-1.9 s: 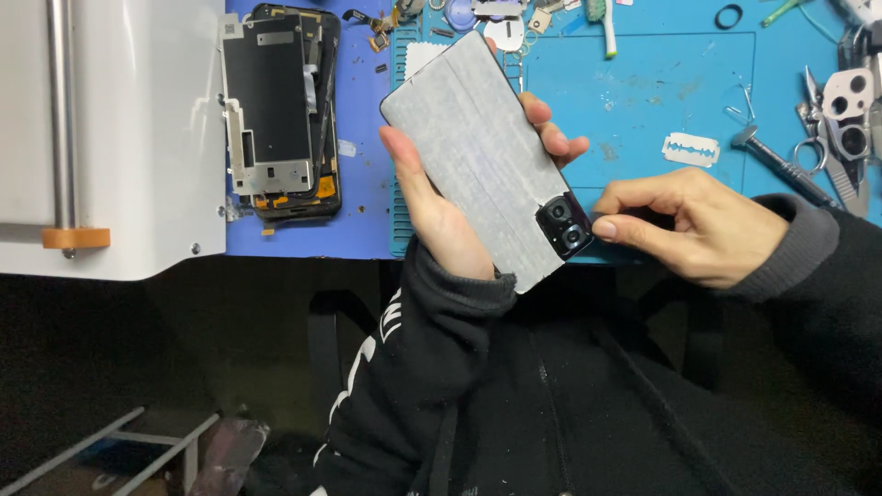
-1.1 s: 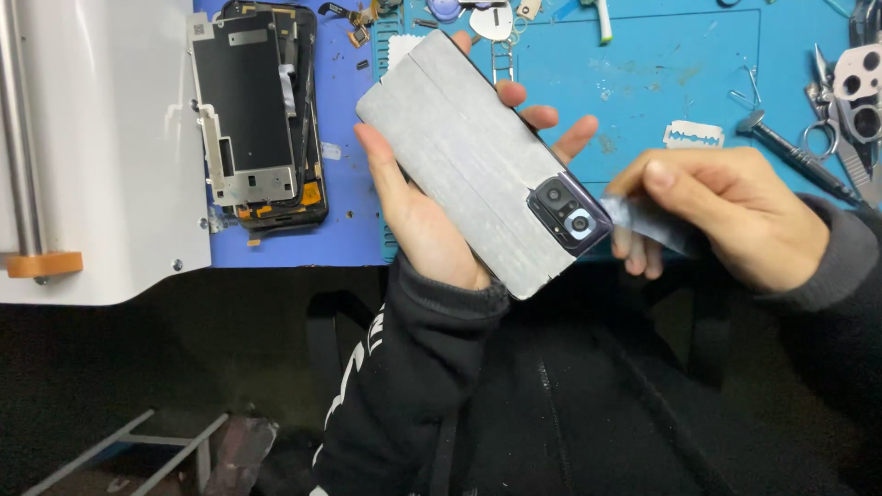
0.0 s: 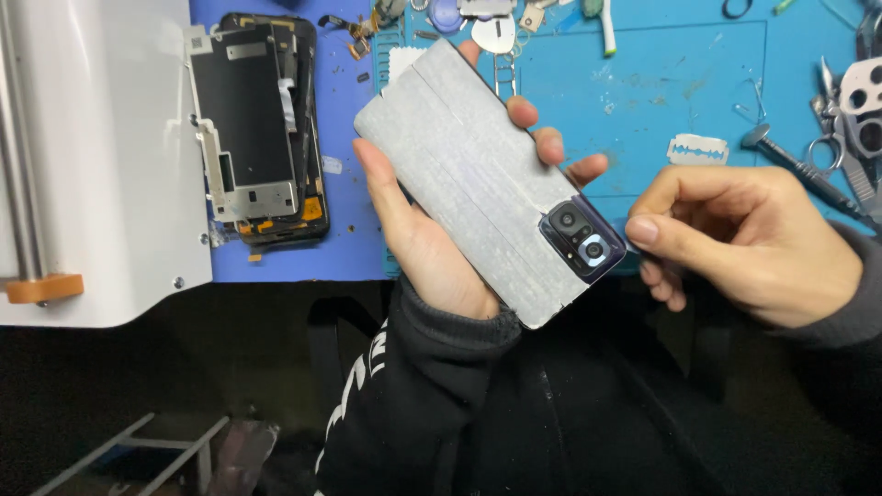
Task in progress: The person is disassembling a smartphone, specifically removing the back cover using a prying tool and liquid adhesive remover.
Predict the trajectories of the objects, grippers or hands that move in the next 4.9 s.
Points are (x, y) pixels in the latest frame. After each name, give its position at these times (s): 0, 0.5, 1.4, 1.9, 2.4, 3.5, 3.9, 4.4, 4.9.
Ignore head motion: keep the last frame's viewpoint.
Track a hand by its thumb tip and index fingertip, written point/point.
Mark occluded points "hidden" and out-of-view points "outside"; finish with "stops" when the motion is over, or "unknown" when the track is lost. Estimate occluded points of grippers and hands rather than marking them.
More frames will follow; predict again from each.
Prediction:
smartphone with gray taped back: (488, 183) (470, 157) (599, 244) (589, 106) (533, 163) (522, 190) stops
thin blue plastic prying strip: (631, 241) (715, 155) (760, 163) (777, 159) (795, 155) (680, 211) (671, 218) (664, 220) (662, 223)
left hand: (346, 146)/(467, 70) (313, 108)/outside (517, 72)/(682, 134) (508, 125)/outside (393, 117)/(451, 63) (357, 144)/(443, 77) (361, 145)/(443, 74) (354, 151)/(438, 76) (354, 157)/(439, 80)
right hand: (637, 228)/(642, 243) (742, 158)/(714, 147) (711, 172)/(691, 156) (691, 199)/(693, 152) (780, 175)/(731, 146) (701, 210)/(674, 205) (690, 223)/(680, 244) (679, 227)/(669, 250) (675, 229)/(668, 256)

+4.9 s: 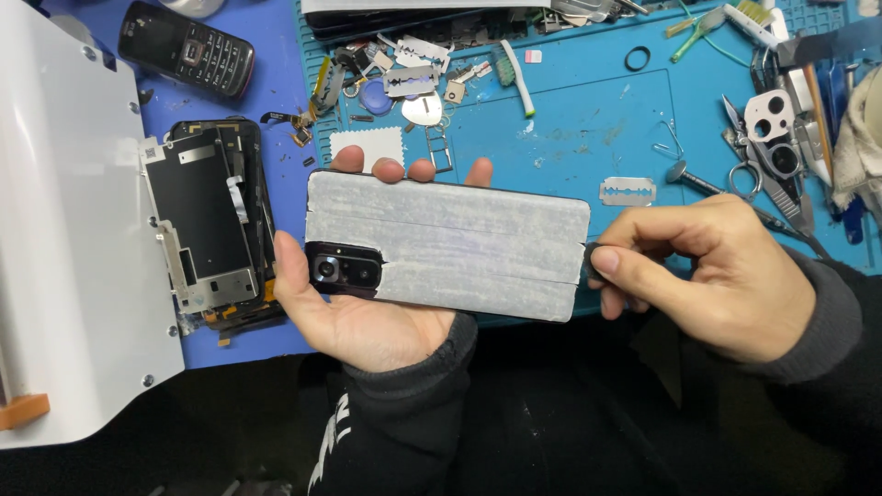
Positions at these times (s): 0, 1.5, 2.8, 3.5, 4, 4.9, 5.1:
smartphone with gray taped back: (446, 247) (510, 279) (514, 284) (512, 287) (513, 285) (502, 277) (501, 282)
thin blue plastic prying strip: (593, 256) (640, 264) (617, 228) (615, 230) (614, 222) (602, 195) (581, 210)
left hand: (275, 241)/(350, 158) (380, 163)/(509, 144) (398, 167)/(517, 150) (387, 176)/(501, 157) (395, 174)/(512, 153) (373, 185)/(505, 160) (374, 182)/(499, 162)
right hand: (603, 263)/(604, 287) (587, 271)/(585, 275) (574, 241)/(567, 246) (566, 230)/(563, 237) (569, 221)/(561, 233) (659, 187)/(681, 185) (729, 106)/(733, 128)

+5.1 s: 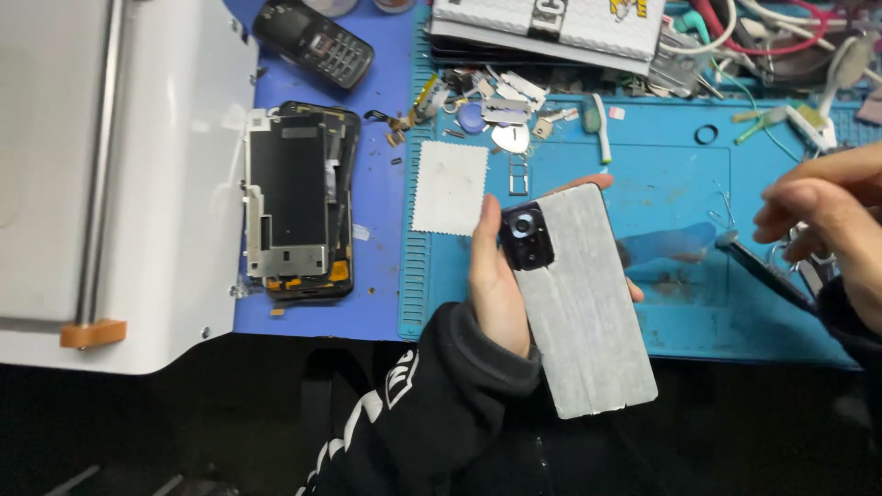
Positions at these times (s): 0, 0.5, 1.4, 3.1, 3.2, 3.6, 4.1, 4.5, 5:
smartphone with gray taped back: (579, 300) (573, 305) (576, 296) (579, 301) (583, 302) (583, 319) (606, 328) (614, 334) (624, 339)
thin blue plastic prying strip: (666, 247) (653, 244) (661, 235) (672, 245) (678, 248) (675, 279) (707, 290) (715, 299) (717, 288)
clear spray bottle: (328, 6) outside (774, 342) outside stops
left hand: (475, 195)/(593, 196) (480, 193)/(585, 191) (478, 183)/(597, 171) (483, 181)/(609, 186) (486, 180)/(617, 187) (504, 188)/(629, 210) (522, 203)/(628, 214) (530, 206)/(640, 225) (519, 221)/(629, 228)
right hand: (784, 184)/(784, 203) outside (778, 297)/(760, 232) unknown

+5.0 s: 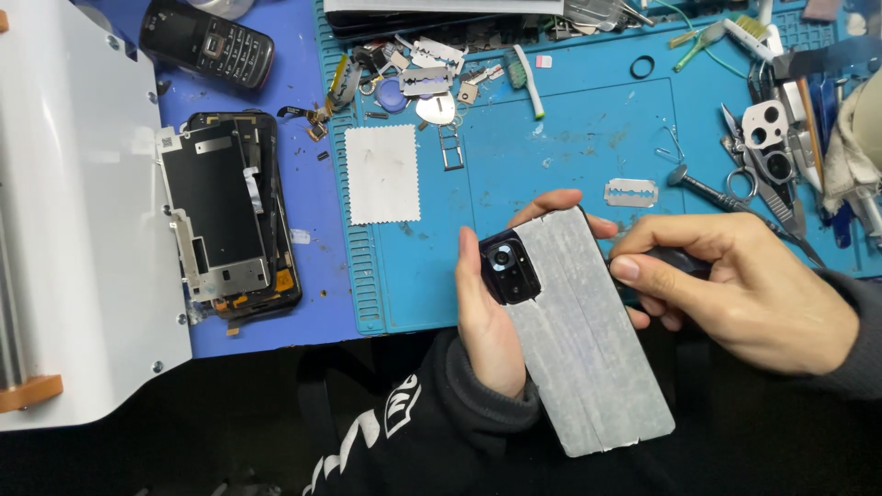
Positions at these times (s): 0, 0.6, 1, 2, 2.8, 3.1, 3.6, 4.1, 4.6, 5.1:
smartphone with gray taped back: (577, 332) (579, 335) (580, 334) (582, 363) (545, 360) (536, 361) (530, 364) (536, 363) (536, 358) (533, 365)
thin blue plastic prying strip: (673, 260) (679, 261) (675, 258) (684, 235) (705, 263) (696, 269) (632, 299) (677, 267) (669, 251) (674, 257)
left hand: (457, 223)/(570, 215) (455, 224)/(573, 216) (452, 230)/(569, 217) (484, 235)/(607, 245) (504, 225)/(582, 304) (500, 223)/(582, 304) (538, 229)/(606, 309) (537, 225)/(615, 301) (542, 223)/(619, 291) (520, 214)/(618, 294)
right hand: (623, 271)/(621, 287) (627, 272)/(625, 288) (624, 263)/(619, 273) (626, 247)/(630, 257) (646, 293)/(642, 296) (656, 289)/(648, 290) (637, 306)/(627, 291) (622, 282)/(618, 270) (614, 265)/(608, 258) (624, 275)/(622, 268)

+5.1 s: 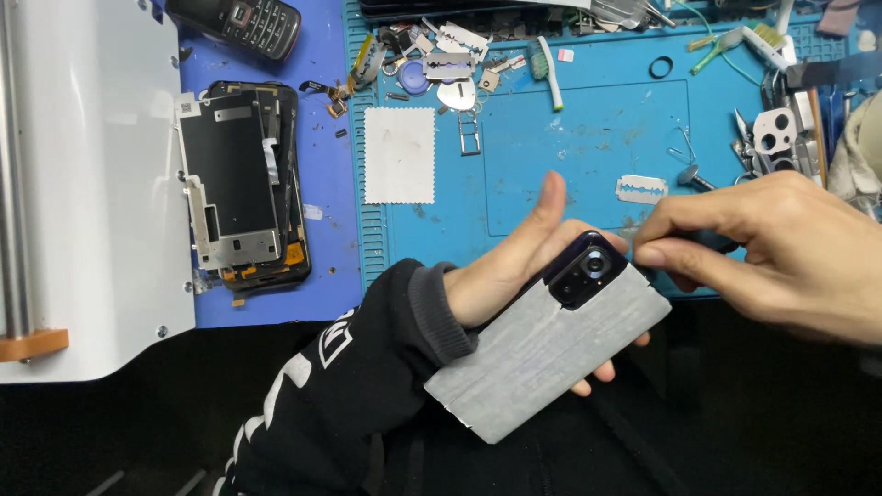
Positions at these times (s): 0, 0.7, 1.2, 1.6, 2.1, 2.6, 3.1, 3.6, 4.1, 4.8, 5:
smartphone with gray taped back: (547, 338) (492, 200) (485, 200) (489, 224) (490, 195) (481, 200) (485, 205) (488, 187) (488, 189) (494, 191) (500, 176)
thin blue plastic prying strip: (700, 241) (672, 245) (642, 262) (655, 260) (652, 266) (649, 262) (654, 264) (636, 267) (645, 269) stops
left hand: (550, 181)/(638, 274) (420, 292)/(480, 104) (393, 222)/(472, 125) (482, 226)/(496, 138) (469, 183)/(531, 121) (461, 193)/(525, 119) (484, 204)/(549, 144) (456, 163)/(553, 120) (490, 189)/(559, 133) (500, 179)/(566, 133) (503, 166)/(573, 136)
right hand: (646, 257)/(643, 250) (638, 238)/(621, 251) (603, 256)/(595, 286) (612, 246)/(599, 273) (606, 260)/(597, 284) (603, 259)/(596, 282) (608, 259)/(601, 284) (603, 268)/(588, 291) (602, 264)/(592, 282) (605, 260)/(592, 272) (604, 261)/(594, 272)

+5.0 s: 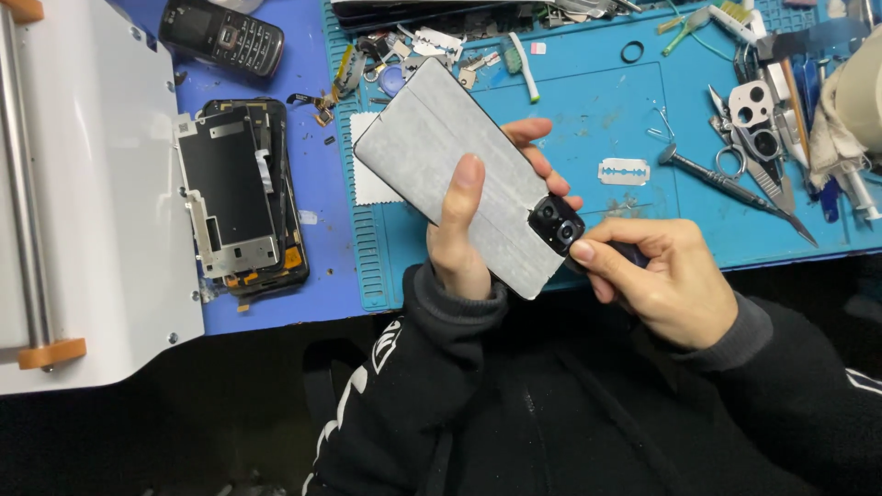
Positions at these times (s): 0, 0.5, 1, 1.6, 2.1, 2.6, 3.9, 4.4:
smartphone with gray taped back: (466, 179) (454, 196) (456, 191) (463, 204) (461, 209) (450, 209) (458, 267) (460, 250)
left hand: (464, 168)/(531, 137) (430, 183)/(509, 135) (446, 186)/(521, 139) (461, 195)/(516, 142) (479, 221)/(518, 158) (470, 221)/(510, 154) (488, 269)/(486, 198) (494, 258)/(499, 193)
right hand: (581, 252)/(574, 265) (585, 252)/(577, 273) (589, 248)/(587, 279) (596, 242)/(586, 270) (591, 255)/(587, 272) (589, 255)/(586, 278) (586, 241)/(574, 263) (590, 240)/(581, 264)

